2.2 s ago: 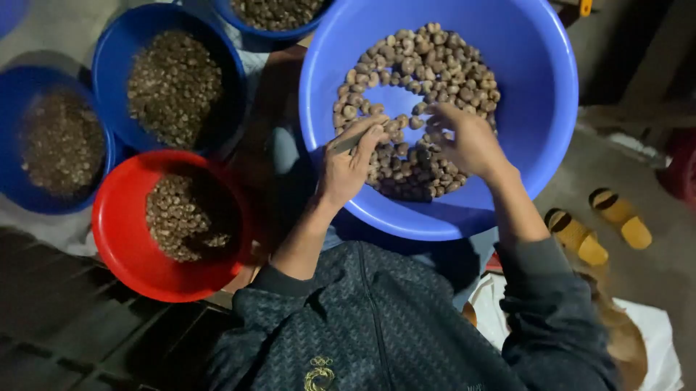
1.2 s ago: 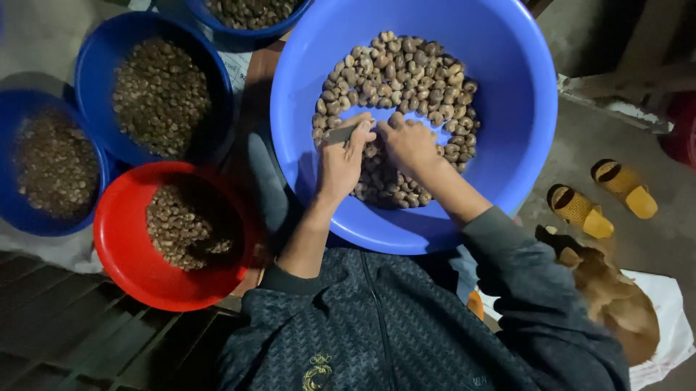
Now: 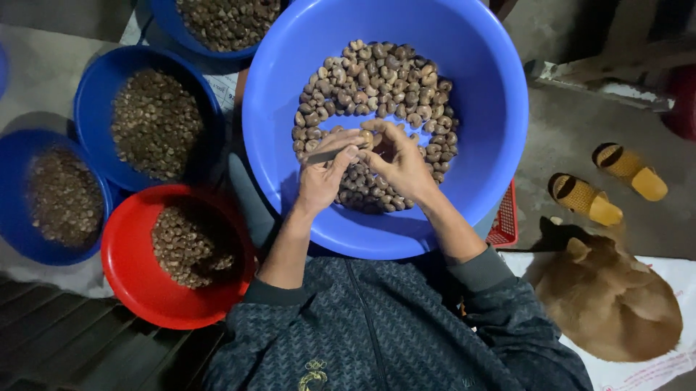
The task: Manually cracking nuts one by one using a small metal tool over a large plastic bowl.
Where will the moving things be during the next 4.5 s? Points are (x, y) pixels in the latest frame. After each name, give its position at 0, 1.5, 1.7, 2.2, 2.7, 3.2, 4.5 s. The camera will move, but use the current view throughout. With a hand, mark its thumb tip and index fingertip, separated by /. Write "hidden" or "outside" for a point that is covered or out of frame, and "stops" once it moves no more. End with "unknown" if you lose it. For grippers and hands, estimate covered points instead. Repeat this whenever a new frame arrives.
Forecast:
small flat metal knife: (323, 156) (323, 155) (319, 156) (311, 151) (313, 150) (316, 155) (307, 160)
left hand: (350, 145)/(362, 137) (351, 146)/(358, 137) (350, 144)/(358, 138) (338, 139)/(343, 128) (338, 140)/(347, 138) (337, 139)/(342, 129) (341, 146)/(348, 136)
right hand: (362, 154)/(365, 125) (371, 155)/(372, 134) (369, 153)/(371, 138) (562, 171)/(565, 167) (574, 156)/(595, 140) (364, 162)/(361, 154) (360, 150)/(363, 129)

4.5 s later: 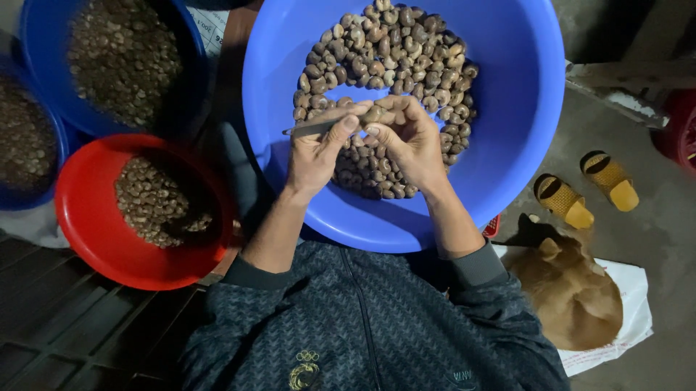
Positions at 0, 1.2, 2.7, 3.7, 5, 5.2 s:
small flat metal knife: (313, 128) (322, 130) (326, 125) (305, 125) (331, 134) (328, 140)
left hand: (354, 118)/(363, 107) (357, 123)/(370, 113) (357, 114)/(359, 104) (333, 106)/(342, 90) (362, 127)/(372, 117) (364, 130)/(374, 121)
right hand: (371, 126)/(378, 102) (369, 122)/(387, 108) (512, 192)/(508, 197) (338, 167)/(331, 152) (385, 134)/(383, 104) (376, 139)/(379, 106)

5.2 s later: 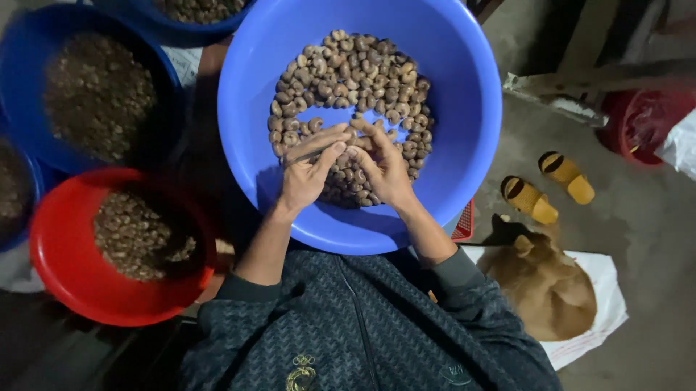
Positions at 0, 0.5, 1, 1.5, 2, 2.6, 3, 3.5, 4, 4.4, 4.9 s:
small flat metal knife: (307, 155) (313, 156) (311, 149) (310, 144) (307, 142) (313, 149) (312, 151) (312, 153) (321, 155) (312, 165) (303, 168)
left hand: (340, 144)/(348, 135) (346, 145)/(350, 137) (344, 142)/(354, 133) (342, 137)/(352, 125) (335, 136)/(347, 125) (344, 140)/(354, 129) (343, 142)/(353, 129) (343, 144)/(352, 130) (354, 150)/(363, 138) (341, 157)/(347, 150) (332, 157)/(339, 145)
right hand: (351, 152)/(352, 121) (348, 154)/(356, 129) (350, 147)/(360, 127) (351, 139)/(355, 123) (353, 143)/(364, 130) (357, 137)/(361, 111) (357, 145)/(356, 116) (364, 145)/(357, 119) (376, 155)/(362, 132) (524, 169)/(526, 158) (521, 169)/(513, 172)

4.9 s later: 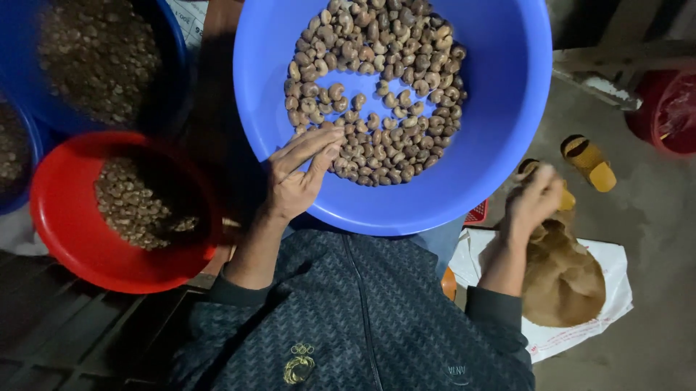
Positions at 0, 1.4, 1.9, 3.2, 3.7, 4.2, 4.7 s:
small flat metal knife: (303, 157) (296, 132) (306, 138) (301, 146) (294, 143) (295, 146) (299, 149)
left hand: (336, 147)/(345, 134) (328, 120)/(340, 113) (338, 128)/(350, 119) (330, 136)/(343, 127) (326, 137)/(338, 124) (331, 136)/(342, 126) (323, 145)/(338, 121)
right hand: (542, 167)/(532, 168) (346, 142)/(347, 123) (350, 137)/(348, 115) (349, 147)/(350, 129) (350, 144)/(351, 119) (353, 145)/(351, 122) (357, 140)/(343, 126)

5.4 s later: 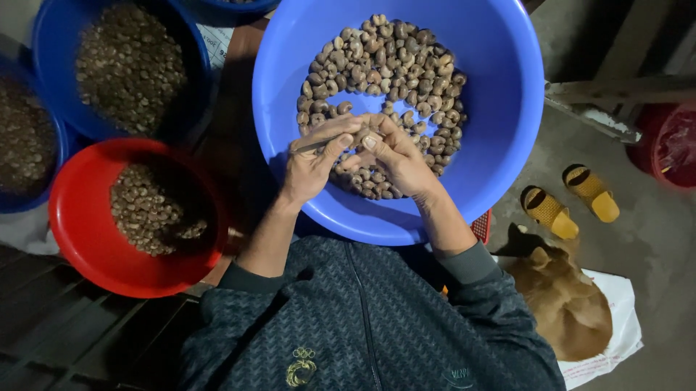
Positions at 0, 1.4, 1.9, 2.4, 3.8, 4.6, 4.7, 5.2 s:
small flat metal knife: (315, 147) (306, 140) (307, 138) (302, 139) (303, 134) (310, 142) (309, 144) (302, 144)
left hand: (349, 136)/(357, 123) (337, 125)/(347, 120) (340, 131)/(344, 118) (332, 129)/(339, 118) (330, 124)/(342, 116) (339, 135)/(351, 124) (338, 136)/(351, 126) (332, 133)/(342, 124)
right hand: (367, 136)/(352, 117) (508, 149)/(517, 127) (499, 194)/(511, 185) (426, 84)/(436, 58) (372, 135)/(373, 120) (357, 135)/(361, 114) (358, 136)/(362, 113) (355, 141)/(353, 121)

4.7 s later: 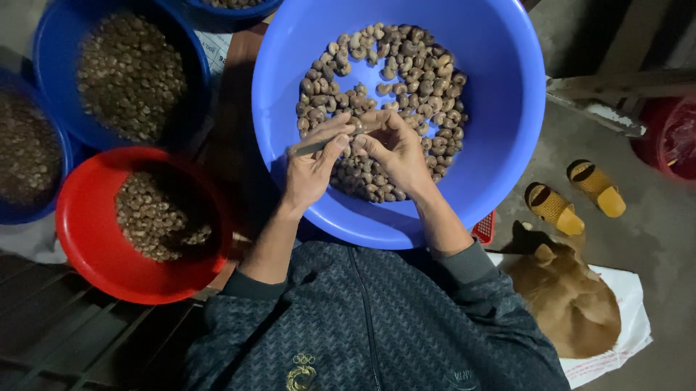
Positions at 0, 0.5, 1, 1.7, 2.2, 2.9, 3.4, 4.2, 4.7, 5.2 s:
brown cashew nut: (357, 127) (353, 131) (359, 126) (358, 129) (359, 132) (363, 128) (358, 129) (359, 128) (361, 128) (375, 132)
right hand: (360, 139)/(364, 116) (358, 144)/(355, 123) (365, 139)/(361, 113) (359, 143)/(359, 115) (359, 147)/(358, 124) (376, 133)/(356, 119) (369, 135)/(352, 125) (369, 135)/(363, 122) (371, 135)/(360, 114) (381, 140)/(373, 121)

